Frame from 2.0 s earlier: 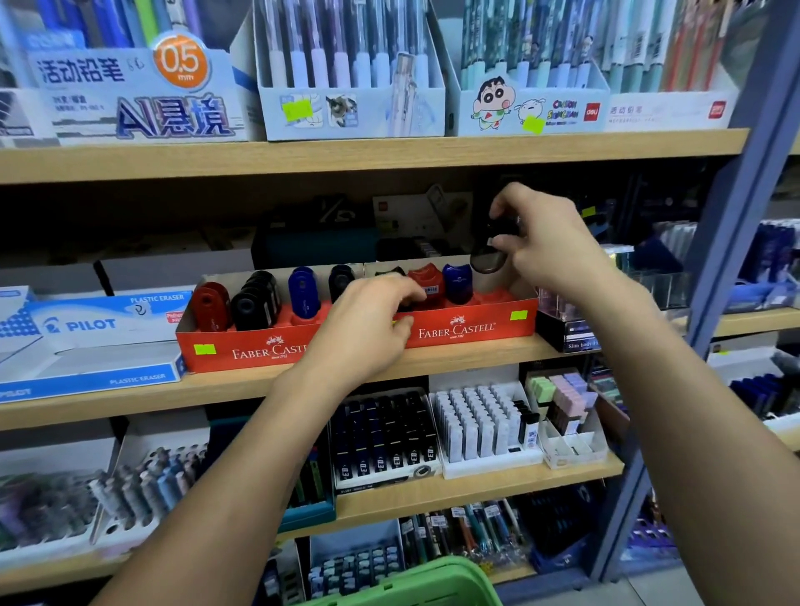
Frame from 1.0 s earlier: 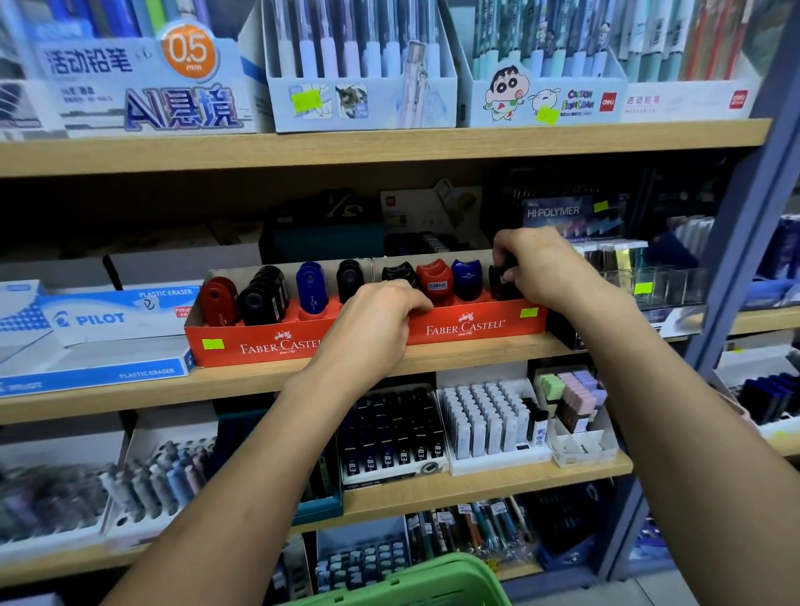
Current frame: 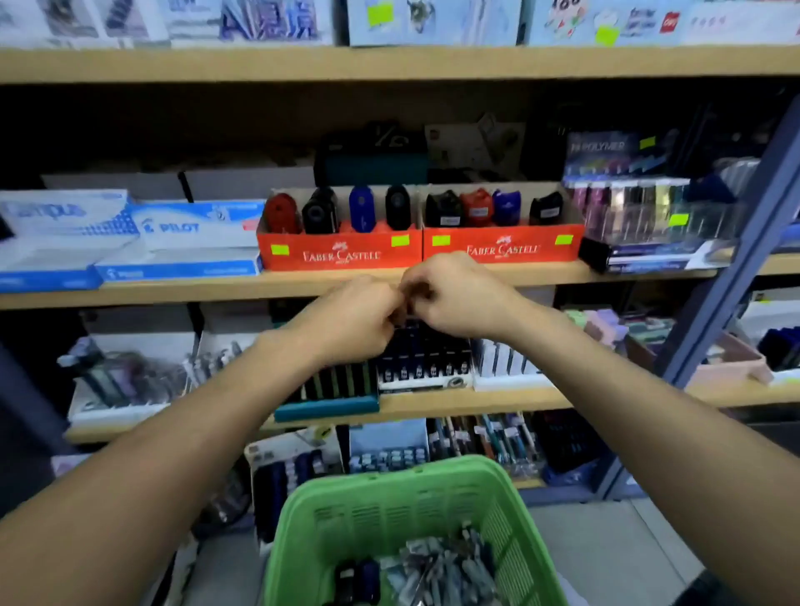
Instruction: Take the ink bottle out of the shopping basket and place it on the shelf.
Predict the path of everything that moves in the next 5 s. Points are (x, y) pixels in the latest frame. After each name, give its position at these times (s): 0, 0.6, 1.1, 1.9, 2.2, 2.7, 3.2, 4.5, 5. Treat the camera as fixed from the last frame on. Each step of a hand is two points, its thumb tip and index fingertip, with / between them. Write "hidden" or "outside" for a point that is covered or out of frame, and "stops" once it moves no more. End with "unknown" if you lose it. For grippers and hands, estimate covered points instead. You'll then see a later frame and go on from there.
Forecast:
blue ink bottle: (369, 581) (369, 581) (363, 569) (375, 572) (380, 573) (415, 495) (435, 355) (518, 193) (508, 210)
black ink bottle: (346, 582) hidden hidden outside (370, 597) (395, 510) (408, 380) (451, 207) (450, 215)
red sleeve eraser: hidden outside hidden hidden outside (377, 555) (365, 403) hidden hidden
left hand: (378, 322)/(390, 331) (349, 600)/(348, 589) outside/(348, 572) outside outside (382, 524)/(387, 515) (410, 350)/(406, 367) (469, 239)/(431, 240) (469, 242)/(432, 242)
right hand: (422, 302)/(403, 307) (401, 587)/(384, 577) outside/(354, 569) outside (384, 604)/(373, 586) (414, 517)/(400, 490) (425, 372)/(418, 348) (520, 194)/(517, 173) (529, 206)/(506, 206)

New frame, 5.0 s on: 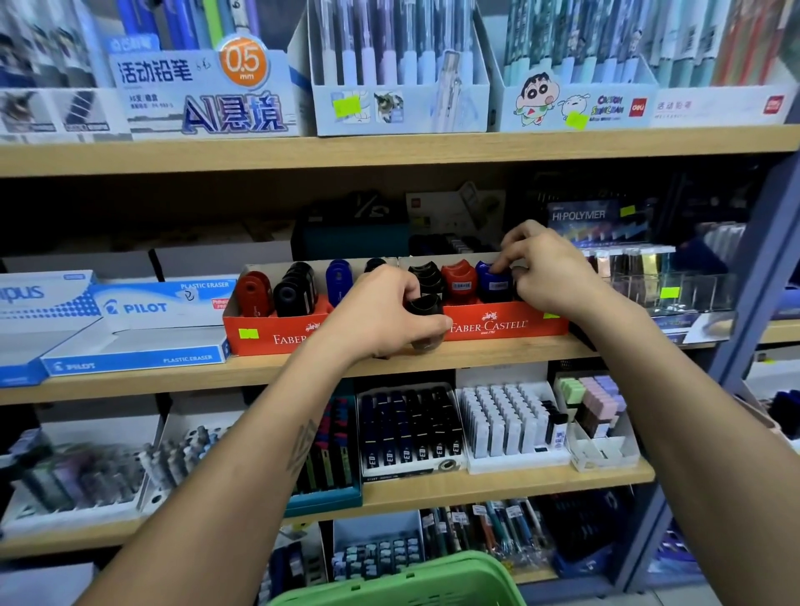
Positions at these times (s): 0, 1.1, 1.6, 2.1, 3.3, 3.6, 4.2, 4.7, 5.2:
black ink bottle: (425, 307) (457, 279) (451, 283) (536, 256) hidden hidden hidden hidden hidden
red sleeve eraser: hidden (410, 318) (406, 334) (419, 319) (416, 306) (407, 265) (325, 284) (349, 264) (247, 287)
left hand: (453, 319)/(414, 317) (441, 279)/(438, 279) (452, 303)/(459, 298) (453, 300)/(454, 284) (419, 227)/(431, 257) (397, 276)/(398, 267) (297, 284)/(311, 292) (217, 302)/(259, 291) (171, 339)/(228, 300)
right hand: (515, 273)/(491, 274) (463, 310)/(449, 257) (475, 284)/(452, 243) (540, 241)/(539, 225) (431, 286)/(426, 273) (424, 272)/(416, 241) (340, 262)/(337, 256) (348, 241)/(353, 232) (235, 273)/(241, 261)

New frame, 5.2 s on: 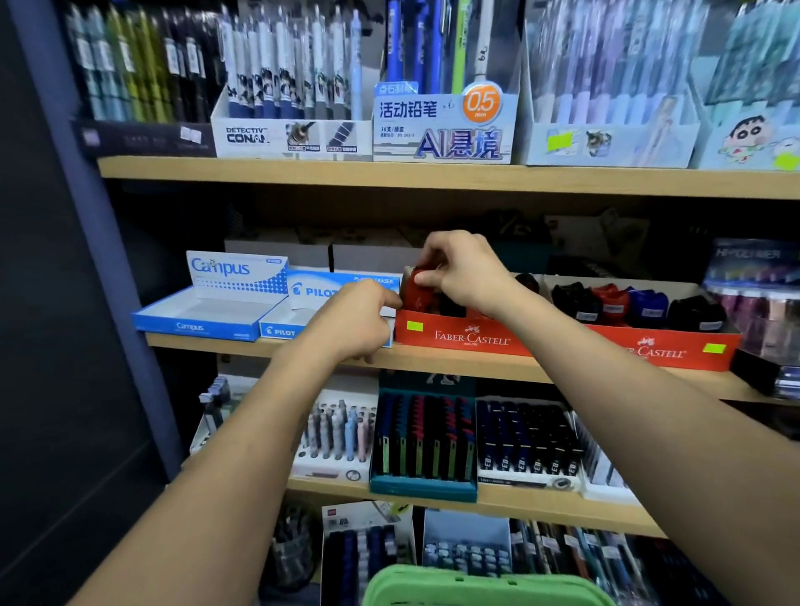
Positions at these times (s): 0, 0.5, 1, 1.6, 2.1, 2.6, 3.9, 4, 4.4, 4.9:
left hand: (364, 322)/(402, 296) (363, 329)/(398, 301) (374, 323)/(403, 290) (371, 326)/(401, 298) (404, 349)/(427, 356) outside outside outside outside outside
right hand: (414, 274)/(421, 265) (424, 277)/(428, 275) (421, 278)/(420, 274) (437, 280)/(413, 281) (507, 318)/(474, 316) outside outside outside outside outside

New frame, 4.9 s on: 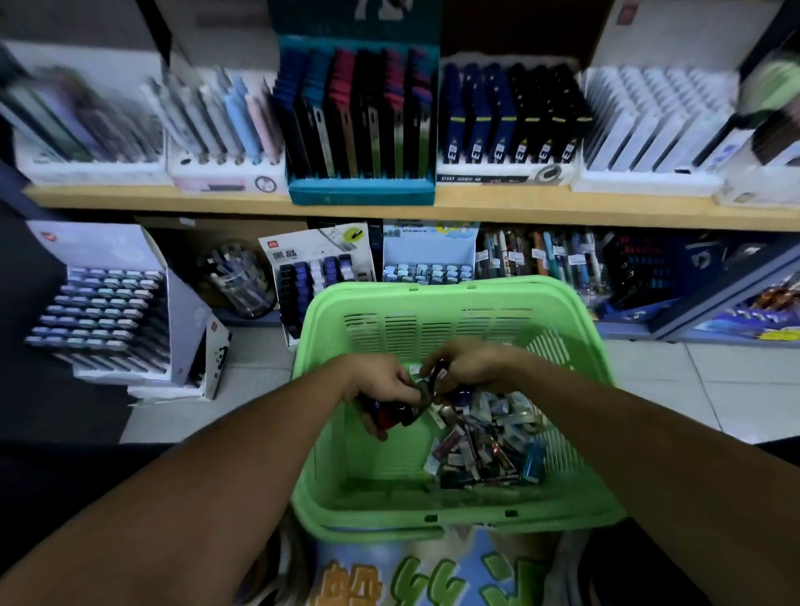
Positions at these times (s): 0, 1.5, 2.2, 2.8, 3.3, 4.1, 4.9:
blue ink bottle: (440, 375) outside outside outside outside hidden outside
black ink bottle: (415, 397) hidden outside outside outside outside hidden
red sleeve eraser: (382, 417) outside outside outside outside outside outside
blue sleeve eraser: (371, 405) outside outside outside outside outside outside
right hand: (445, 388)/(428, 373) outside outside outside outside outside unknown

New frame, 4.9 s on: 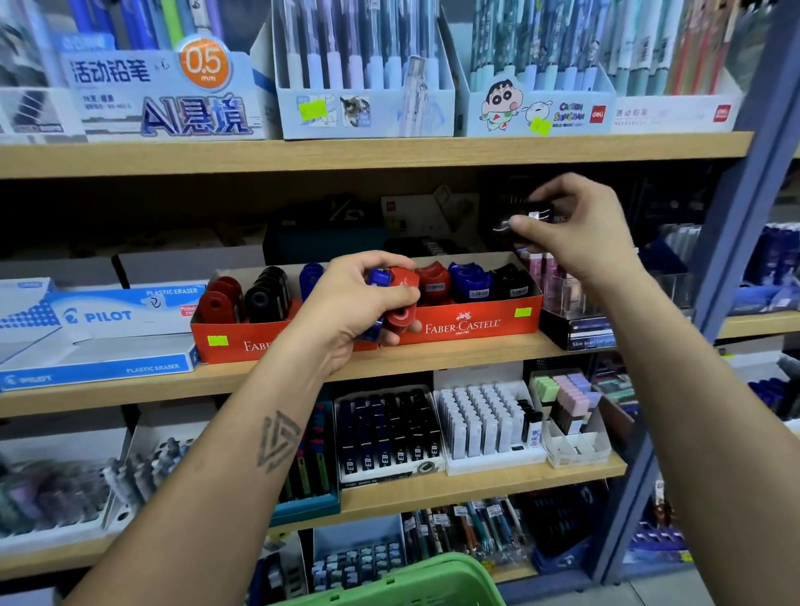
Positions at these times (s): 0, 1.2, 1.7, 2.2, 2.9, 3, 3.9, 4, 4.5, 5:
black ink bottle: (522, 219) (504, 280) (509, 282) stops
red sleeve eraser: (401, 297) (410, 309) (411, 308) (407, 305) (344, 269) (308, 255) (236, 275) (235, 274) (228, 281) hidden
blue sleeve eraser: (376, 302) (386, 311) (387, 310) (373, 315) (280, 290) (236, 281) (178, 308) (178, 309) (168, 293) (265, 282)
left hand: (421, 294)/(419, 268) (430, 306)/(431, 280) (431, 308)/(432, 279) (418, 314)/(409, 263) (322, 275)/(318, 270) (285, 268)/(279, 260) (176, 331)/(202, 271) (177, 330)/(202, 273) (187, 304)/(185, 255) (289, 320)/(258, 228)
right hand: (517, 221)/(530, 198) (517, 262)/(492, 258) (502, 261)/(503, 257) (432, 254)/(427, 262) (344, 265)/(345, 246) (323, 261)/(325, 236) (226, 267)/(228, 251) (225, 269)/(227, 254) (239, 262)/(214, 259) (275, 277)/(265, 260)

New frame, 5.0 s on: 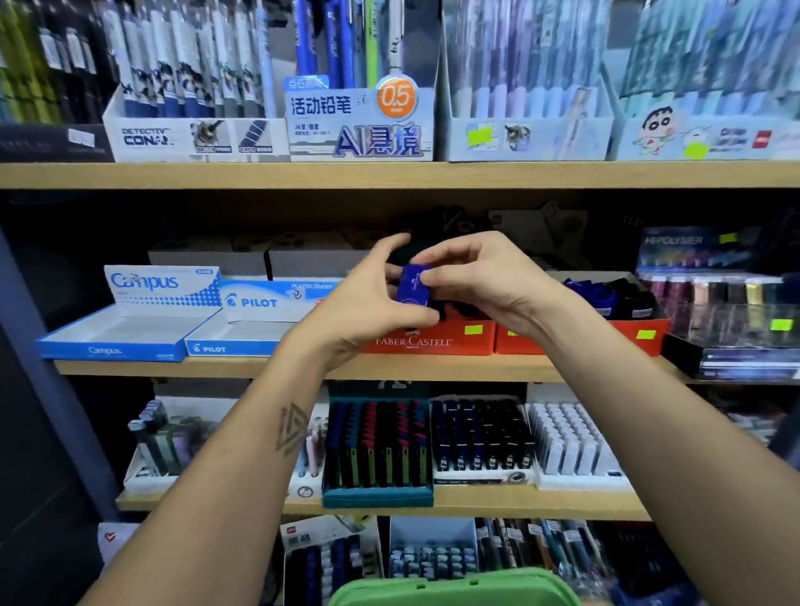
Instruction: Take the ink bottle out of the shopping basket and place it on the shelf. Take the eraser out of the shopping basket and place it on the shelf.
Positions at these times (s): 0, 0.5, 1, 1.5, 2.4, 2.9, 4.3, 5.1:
blue sleeve eraser: (414, 286) (439, 278) (457, 277) (434, 294) (438, 298) hidden hidden hidden
left hand: (435, 322)/(405, 238) (442, 303)/(429, 255) (384, 278)/(398, 261) (391, 298)/(411, 276) (450, 472)/(470, 470) outside outside outside
right hand: (422, 283)/(414, 267) (450, 295)/(449, 261) (452, 274)/(452, 249) (437, 285)/(430, 276) (520, 474)/(487, 476) outside outside outside

